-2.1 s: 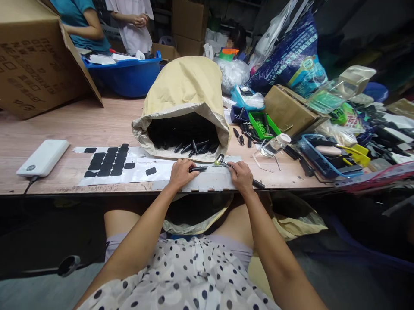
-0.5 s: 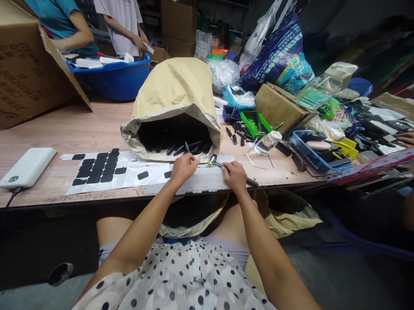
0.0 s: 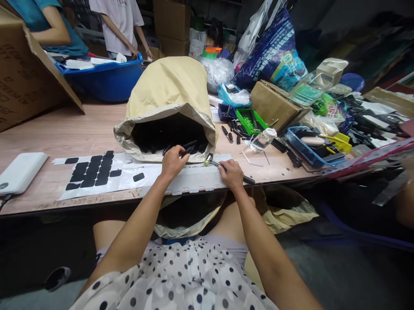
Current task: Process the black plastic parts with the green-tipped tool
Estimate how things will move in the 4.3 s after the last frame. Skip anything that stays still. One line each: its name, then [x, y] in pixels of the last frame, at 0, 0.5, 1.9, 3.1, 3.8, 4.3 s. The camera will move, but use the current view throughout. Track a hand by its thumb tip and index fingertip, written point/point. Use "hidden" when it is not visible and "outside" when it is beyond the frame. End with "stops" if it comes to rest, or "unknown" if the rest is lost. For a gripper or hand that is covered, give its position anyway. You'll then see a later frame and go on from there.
black plastic part: [186, 152] [186, 172] [187, 172] hidden hidden hidden
black plastic part: hidden hidden hidden hidden [165, 149] [188, 171]
left hand: [187, 156]/[185, 156] [188, 173]/[188, 171] [188, 175]/[188, 171] [188, 206]/[190, 204] [166, 150]/[165, 150] [188, 174]/[188, 171]

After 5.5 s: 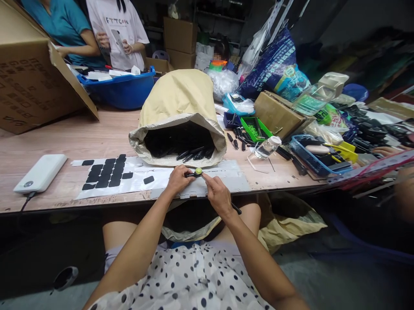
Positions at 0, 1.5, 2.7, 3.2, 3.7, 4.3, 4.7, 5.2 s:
small green-tipped hammer with black handle: [218, 191] [237, 174] [237, 173] [224, 182] [216, 188] [234, 175] stops
left hand: [192, 177]/[192, 175] [189, 225]/[191, 213] [191, 177]/[192, 173] [191, 177]/[192, 174] [191, 177]/[191, 175] [191, 178]/[191, 175] [193, 178]/[194, 177] [191, 212]/[194, 213]
right hand: [208, 182]/[201, 173] [225, 169]/[222, 166] [224, 169]/[222, 165] [216, 174]/[209, 166] [205, 178]/[196, 170] [221, 169]/[216, 165] stops

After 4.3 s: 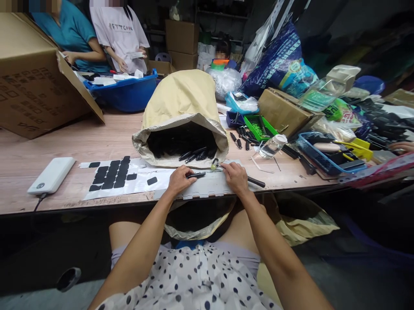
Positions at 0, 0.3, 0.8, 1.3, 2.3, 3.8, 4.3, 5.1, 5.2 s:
small green-tipped hammer with black handle: [238, 175] [237, 175] [236, 174] [237, 175] [236, 174] [222, 192] [238, 176] stops
black plastic part: hidden hidden hidden hidden [190, 165] [192, 178] [194, 178] hidden hidden
left hand: [194, 178]/[194, 176] [196, 179]/[197, 177] [195, 213]/[197, 213] [195, 217]/[196, 210] [190, 165]/[190, 166] [195, 180]/[197, 176] [194, 180]/[194, 177] unknown
right hand: [224, 169]/[219, 165] [223, 169]/[219, 166] [223, 170]/[219, 166] [223, 170]/[219, 166] [222, 169]/[219, 167] [212, 184]/[202, 176] [223, 170]/[218, 167] stops

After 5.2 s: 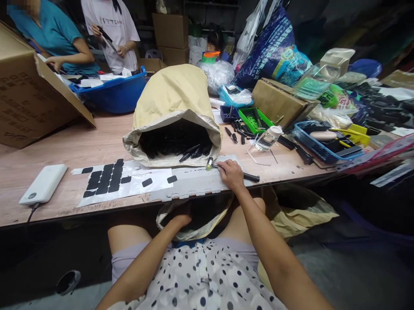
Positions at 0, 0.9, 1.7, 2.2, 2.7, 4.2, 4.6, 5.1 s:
small green-tipped hammer with black handle: [234, 171] [233, 172] [221, 182] [215, 187] [224, 178] [235, 168] stops
black plastic part: hidden [191, 151] [190, 174] [187, 174] [192, 173] hidden hidden hidden
black plastic part: hidden hidden hidden hidden hidden hidden [187, 155] [187, 175]
right hand: [219, 167]/[215, 164] [219, 167]/[215, 164] [212, 174]/[205, 167] [203, 179]/[193, 172] [214, 171]/[207, 164] [220, 166]/[216, 164] stops

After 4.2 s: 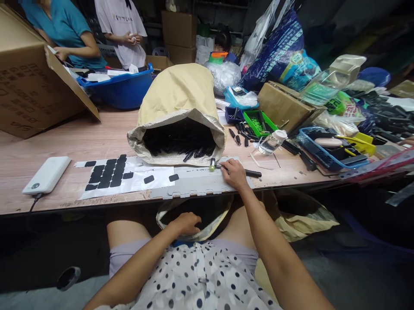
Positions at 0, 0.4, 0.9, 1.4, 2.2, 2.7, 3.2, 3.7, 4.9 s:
small green-tipped hammer with black handle: [236, 170] [235, 170] [236, 170] [216, 184] [225, 180] [236, 169] stops
black plastic part: hidden [189, 154] [188, 174] [187, 175] [189, 174] [188, 174] [205, 216] hidden hidden
left hand: [199, 232]/[203, 223] [191, 156]/[190, 157] [188, 175]/[188, 172] [190, 177]/[189, 175] [191, 177]/[190, 175] [190, 176]/[189, 175] [204, 217]/[205, 216] [197, 220]/[200, 216] [190, 176]/[192, 174]
right hand: [222, 167]/[217, 165] [221, 167]/[216, 165] [221, 167]/[216, 164] [206, 175]/[198, 169] [211, 172]/[205, 164] [220, 165]/[216, 162] stops

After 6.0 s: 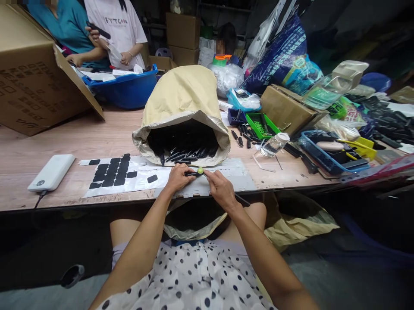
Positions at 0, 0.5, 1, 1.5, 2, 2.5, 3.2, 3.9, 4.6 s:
small green-tipped hammer with black handle: [224, 188] [239, 170] [238, 170] [237, 170] [237, 169] [237, 170] [238, 169] [220, 189] [237, 171]
black plastic part: [192, 174] [194, 174] [199, 180] hidden hidden hidden hidden hidden hidden
black plastic part: [162, 159] [162, 159] [162, 159] [162, 159] [162, 159] [160, 157] [193, 175] stops
left hand: [194, 176]/[196, 173] [194, 178]/[195, 173] [199, 185]/[201, 182] [198, 210]/[202, 207] [187, 173]/[190, 176] [161, 157]/[160, 158] [194, 177]/[195, 173] stops
right hand: [210, 176]/[202, 168] [224, 165]/[218, 163] [222, 166]/[218, 163] [222, 166]/[217, 163] [222, 167]/[217, 164] [221, 166]/[217, 163] [222, 165]/[217, 163] [204, 177]/[197, 173] [221, 164]/[216, 162]

